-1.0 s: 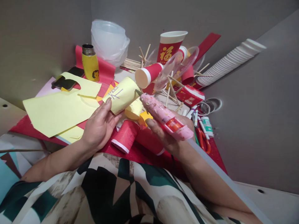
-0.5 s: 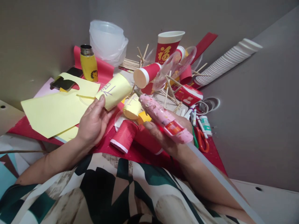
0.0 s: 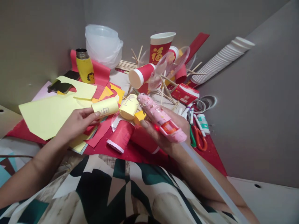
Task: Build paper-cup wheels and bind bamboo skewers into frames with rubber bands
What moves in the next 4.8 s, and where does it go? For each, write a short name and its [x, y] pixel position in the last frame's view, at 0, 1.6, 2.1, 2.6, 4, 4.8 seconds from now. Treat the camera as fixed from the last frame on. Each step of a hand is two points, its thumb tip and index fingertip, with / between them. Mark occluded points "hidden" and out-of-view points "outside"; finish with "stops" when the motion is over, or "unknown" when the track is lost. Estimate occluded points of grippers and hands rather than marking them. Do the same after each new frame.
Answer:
pink hot glue gun: [161, 118] hidden hidden [153, 124] [141, 126] [149, 120]
pale yellow cup with palm tree drawing: [105, 108] [107, 119] [108, 116] [104, 107] stops
left hand: [104, 114]/[102, 114] [106, 133]/[106, 129] [106, 123]/[106, 124] [99, 111]/[101, 110] [103, 114]/[105, 114] [104, 115]/[105, 115]

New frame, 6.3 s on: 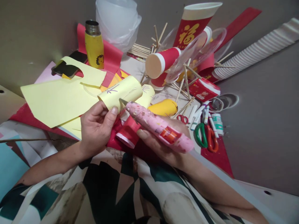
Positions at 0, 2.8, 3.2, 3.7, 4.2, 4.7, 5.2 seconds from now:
pink hot glue gun: [158, 126] [223, 127] [202, 125] [215, 122] stops
pale yellow cup with palm tree drawing: [121, 94] [109, 95] [113, 96] [122, 100] stops
left hand: [123, 107]/[121, 107] [105, 118]/[109, 106] [103, 116]/[110, 110] [102, 112]/[108, 109] [107, 111]/[120, 109] [111, 112]/[121, 105] [102, 113]/[104, 99]
right hand: [134, 132]/[127, 123] [206, 129]/[209, 130] [198, 132]/[207, 130] [179, 110]/[178, 105] [137, 100]/[129, 87] [134, 105]/[126, 96] [129, 107]/[120, 91]

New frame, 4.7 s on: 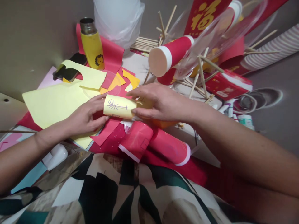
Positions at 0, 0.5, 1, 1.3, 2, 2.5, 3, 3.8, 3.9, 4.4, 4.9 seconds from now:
pale yellow cup with palm tree drawing: [120, 107] [118, 105] [121, 103] [121, 113] [122, 123] [121, 123] [131, 122] [124, 124] [123, 124] [121, 119] [121, 117]
wheel of red and yellow paper cups: [149, 124] [149, 124] [151, 127] [150, 132] [151, 139] [154, 128] stops
left hand: [108, 118]/[120, 109] [98, 120]/[98, 105] [137, 157]/[129, 137] [138, 172]/[132, 141] [124, 154]/[122, 150] [112, 122]/[113, 107] [131, 131]/[141, 119] [117, 128]/[129, 100] [101, 129]/[108, 108] [120, 138]/[122, 131] [120, 134]/[127, 131]
right hand: [133, 110]/[125, 99] [128, 112]/[117, 95] [133, 112]/[122, 89] [132, 121]/[115, 101] [130, 128]/[127, 118] [142, 120]/[131, 101] [164, 143]/[152, 131] [177, 142]/[166, 125] [178, 135]/[168, 120] [153, 113]/[145, 103] [177, 131]/[178, 141]

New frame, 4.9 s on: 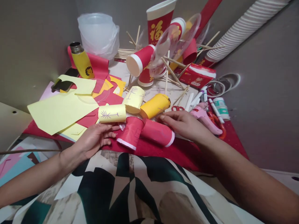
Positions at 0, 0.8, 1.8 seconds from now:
pale yellow cup with palm tree drawing: [112, 114] [101, 80] [106, 84]
wheel of red and yellow paper cups: [139, 118] [136, 106] [131, 110]
left hand: [113, 128]/[119, 125] [114, 107]/[111, 111] [116, 108]/[116, 111]
right hand: [157, 118]/[162, 126] [203, 79]/[194, 83] [120, 89]/[112, 75]

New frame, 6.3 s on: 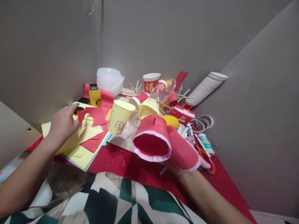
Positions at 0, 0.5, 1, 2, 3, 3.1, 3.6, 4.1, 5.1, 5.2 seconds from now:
pale yellow cup with palm tree drawing: hidden hidden [112, 127] [122, 135] [121, 132] [121, 130] [127, 123] [132, 109] [128, 108] [127, 108]
wheel of red and yellow paper cups: hidden hidden [139, 135] [140, 142] [139, 145] [140, 144] [141, 141] [142, 134] [132, 133] [132, 132]
red paper sheet with cutouts: [95, 116] [95, 150] [99, 148] stops
left hand: [85, 115]/[81, 107] [100, 120]/[107, 121] [110, 129]/[111, 118] [125, 135]/[126, 130] [119, 145]/[121, 146] [122, 143]/[122, 144] [130, 137]/[128, 134] [133, 128]/[132, 124] [123, 118]/[122, 117] [123, 118]/[122, 116]

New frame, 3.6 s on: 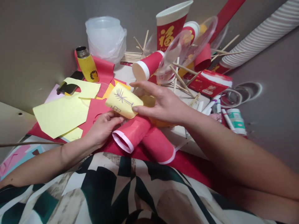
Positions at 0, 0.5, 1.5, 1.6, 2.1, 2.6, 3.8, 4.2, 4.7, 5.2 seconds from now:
pale yellow cup with palm tree drawing: [124, 101] [124, 79] [122, 80] [122, 79] [125, 78] [122, 76] [82, 45] [102, 42] [89, 53] [85, 68]
wheel of red and yellow paper cups: [143, 123] [141, 117] [131, 115] [131, 114] [130, 114] [131, 113] [122, 76] [135, 76] [127, 71] [124, 81]
left hand: [129, 119]/[127, 115] [130, 109]/[129, 103] [117, 95]/[116, 94] [117, 96]/[117, 93] [116, 96]/[115, 102] [120, 97]/[118, 101] [107, 76]/[106, 69] [113, 77]/[117, 72] [108, 76]/[110, 69] [106, 89]/[106, 82]
right hand: [134, 109]/[127, 87] [119, 104]/[93, 29] [118, 106]/[104, 59] [119, 106]/[105, 59] [120, 104]/[108, 59] [120, 105]/[110, 53] [171, 76]/[159, 76] [141, 80]/[127, 71] [128, 113]/[140, 81] [138, 115]/[138, 89]

